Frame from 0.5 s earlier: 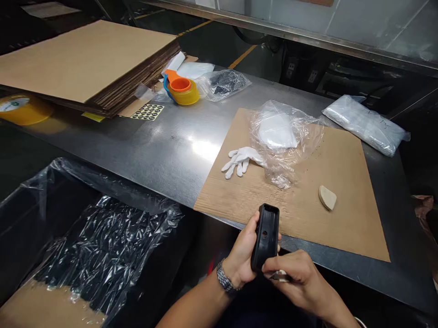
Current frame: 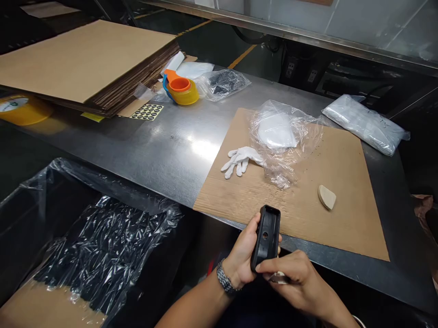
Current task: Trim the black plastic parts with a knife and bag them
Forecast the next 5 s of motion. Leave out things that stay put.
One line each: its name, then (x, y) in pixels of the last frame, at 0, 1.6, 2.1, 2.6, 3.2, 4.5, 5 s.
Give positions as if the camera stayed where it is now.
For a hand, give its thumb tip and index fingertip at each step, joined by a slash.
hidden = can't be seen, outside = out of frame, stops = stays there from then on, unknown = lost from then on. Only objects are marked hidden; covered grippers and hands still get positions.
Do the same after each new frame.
black plastic housing: (266, 238) (271, 257) (272, 263) (277, 260) (271, 249) (268, 238) (293, 251)
utility knife: (281, 279) (292, 228) (297, 232) (307, 243) (299, 273) (300, 321) (330, 253)
left hand: (261, 214)/(276, 233) (268, 225)/(285, 251) (270, 230)/(288, 263) unknown
right hand: (268, 278)/(256, 279) (273, 234)/(276, 226) (281, 230)/(282, 235) (288, 228)/(289, 238) (276, 267)/(277, 231) (288, 282)/(283, 279) (310, 240)/(302, 223)

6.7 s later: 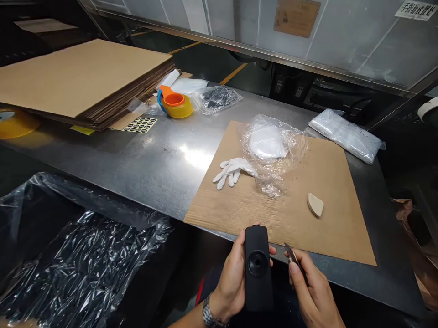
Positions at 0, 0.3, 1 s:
black plastic housing: (258, 268) (249, 267) (267, 252)
right hand: (292, 267)/(282, 253) (284, 270)/(280, 262) (276, 268)/(277, 247)

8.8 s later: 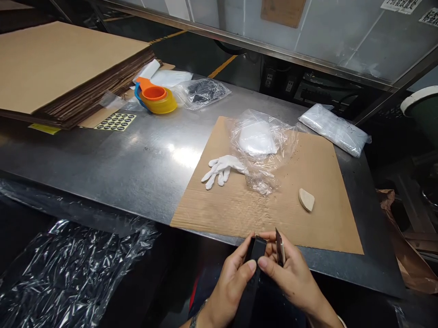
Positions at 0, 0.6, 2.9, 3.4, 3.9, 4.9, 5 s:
black plastic housing: (252, 278) (250, 271) hidden hidden (245, 275) (258, 248) (264, 245)
utility knife: (281, 255) (275, 262) (282, 264) (283, 264) (283, 256) (279, 217) (279, 217)
left hand: (256, 259)/(259, 233) (250, 258)/(243, 230) unknown
right hand: (261, 256)/(259, 239) (261, 249)/(256, 235) (274, 265)/(274, 263) (271, 265)/(275, 265) (276, 258)/(277, 261) (262, 270)/(260, 239) (276, 251)/(268, 240)

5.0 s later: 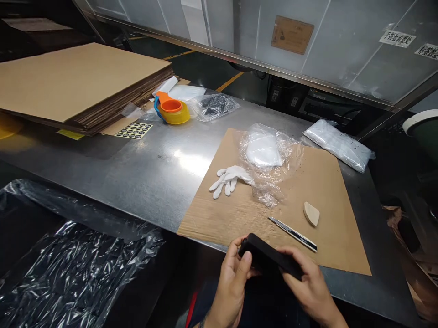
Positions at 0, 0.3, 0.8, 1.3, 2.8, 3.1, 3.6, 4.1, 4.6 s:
black plastic housing: (270, 259) (280, 270) (269, 260) (262, 253) (250, 220) (251, 231) (251, 231) (251, 231) (254, 233)
small clear plastic bag: hidden hidden hidden hidden (266, 158) (261, 184) (251, 205) (235, 209) (215, 209)
left hand: (249, 250)/(252, 239) (267, 285)/(271, 267) (271, 302)/(262, 268) (268, 291)/(256, 262) (242, 210)/(244, 207) (259, 189)/(260, 193) (244, 207)/(235, 198) (216, 207)/(227, 200) (217, 216)/(221, 211)
right hand: (282, 267)/(274, 254) (298, 258)/(282, 255) (278, 235)/(266, 234) (271, 229)/(262, 229) (266, 165)/(269, 170) (255, 194)/(261, 201) (249, 210)/(248, 215) (252, 211)/(246, 210) (265, 237)/(263, 241)

